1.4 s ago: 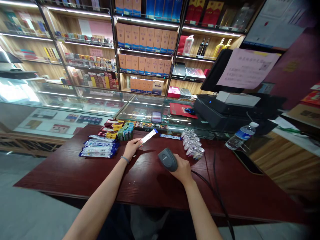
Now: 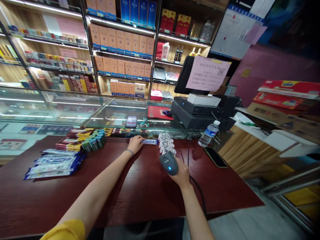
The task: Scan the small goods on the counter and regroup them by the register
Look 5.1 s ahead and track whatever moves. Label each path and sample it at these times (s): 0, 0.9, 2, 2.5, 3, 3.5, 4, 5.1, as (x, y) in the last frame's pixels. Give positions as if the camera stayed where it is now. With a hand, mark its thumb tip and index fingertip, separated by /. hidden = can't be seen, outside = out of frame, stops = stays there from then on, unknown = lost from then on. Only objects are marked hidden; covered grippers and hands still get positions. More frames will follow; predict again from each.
gray handheld barcode scanner: (169, 163) (168, 162) (127, 169) (127, 171) (137, 164) (142, 164) (136, 168) (167, 164)
blue and white snack stick packet: hidden hidden (52, 163) (52, 165) (96, 143) (115, 144) (116, 145) (149, 143)
left hand: (143, 143)/(146, 141) (144, 143)/(145, 139) (46, 171)/(49, 163) (46, 174)/(51, 169) (88, 151)/(91, 145) (115, 146)/(117, 143) (114, 148)/(117, 145) (142, 146)/(146, 142)
right hand: (169, 166)/(171, 157) (169, 165)/(170, 157) (128, 173)/(129, 162) (129, 174)/(130, 164) (136, 169)/(139, 160) (143, 168)/(145, 158) (138, 172)/(138, 163) (168, 167)/(170, 157)

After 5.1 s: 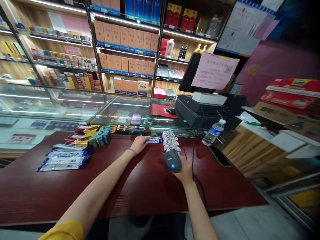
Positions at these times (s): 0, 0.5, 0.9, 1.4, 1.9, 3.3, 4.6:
gray handheld barcode scanner: (173, 161) (171, 160) (171, 160) (170, 159) (147, 159) (138, 163) (140, 163)
blue and white snack stick packet: hidden hidden hidden hidden hidden (70, 151) (109, 140)
left hand: (147, 144)/(150, 139) (150, 142)/(153, 139) (150, 141)/(152, 137) (143, 142)/(146, 138) (107, 149)/(110, 145) (82, 149)/(92, 145) (112, 145)/(114, 140)
right hand: (173, 164)/(175, 154) (172, 163)/(175, 153) (171, 163)/(174, 153) (170, 162)/(172, 154) (147, 162)/(149, 153) (138, 167)/(139, 158) (143, 166)/(143, 157)

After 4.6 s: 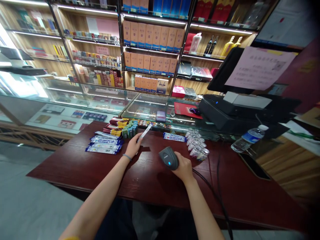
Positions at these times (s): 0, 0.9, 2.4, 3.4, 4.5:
gray handheld barcode scanner: (169, 158) (194, 159) (191, 158) (155, 159) (160, 159)
blue and white snack stick packet: (145, 133) (167, 140) (174, 138) stops
left hand: (142, 138)/(143, 134) (161, 139)/(163, 138) (167, 136)/(167, 134) (102, 145)/(105, 141) (108, 140)/(106, 135)
right hand: (172, 162)/(173, 153) (195, 163)/(198, 154) (192, 162)/(195, 154) (159, 162)/(158, 154) (162, 161)/(163, 153)

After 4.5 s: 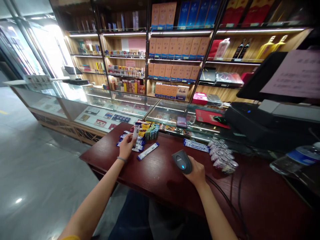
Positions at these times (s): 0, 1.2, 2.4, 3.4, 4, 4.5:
gray handheld barcode scanner: (182, 162) (206, 169) (227, 173) (226, 172) (223, 172) (200, 167)
blue and white snack stick packet: (135, 134) (186, 144) (200, 148) (200, 147) (196, 147) (196, 147)
left hand: (136, 138)/(134, 134) (180, 146)/(182, 145) (192, 149)/(196, 147) (193, 149)/(196, 146) (184, 145)/(186, 141) (153, 148)/(152, 144)
right hand: (184, 165)/(185, 157) (208, 174)/(210, 167) (226, 175)/(234, 166) (225, 174)/(232, 165) (222, 174)/(227, 165) (200, 170)/(203, 161)

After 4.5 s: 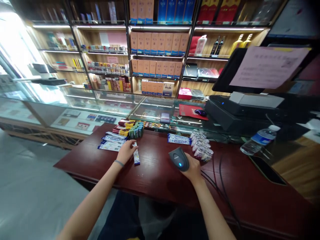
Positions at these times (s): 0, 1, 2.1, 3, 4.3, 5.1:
gray handheld barcode scanner: (179, 159) (171, 162) (172, 161) (202, 163) stops
blue and white snack stick packet: (136, 154) (141, 148) (153, 137) (169, 137) (182, 141) (181, 141)
left hand: (136, 146)/(136, 142) (139, 153)/(137, 152) (150, 140)/(149, 139) (162, 142)/(163, 135) (174, 143)/(177, 140) (174, 143)/(177, 139)
right hand: (180, 162)/(181, 153) (173, 164)/(174, 156) (173, 164)/(176, 154) (203, 166)/(207, 156) (206, 167)/(212, 157) (204, 166)/(209, 157)

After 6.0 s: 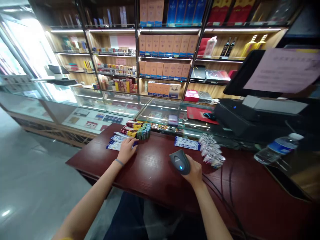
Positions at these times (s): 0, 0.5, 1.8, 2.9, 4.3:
gray handheld barcode scanner: (180, 162) (172, 164) (187, 164) (195, 167) (214, 170)
blue and white snack stick packet: hidden (122, 148) (157, 139) (163, 141) (191, 146)
left hand: (136, 145)/(138, 141) (119, 148)/(122, 144) (153, 143)/(153, 138) (158, 143)/(159, 143) (184, 145)/(184, 145)
right hand: (181, 164)/(183, 155) (174, 165)/(174, 156) (190, 168)/(190, 158) (197, 170)/(198, 160) (215, 173)/(219, 163)

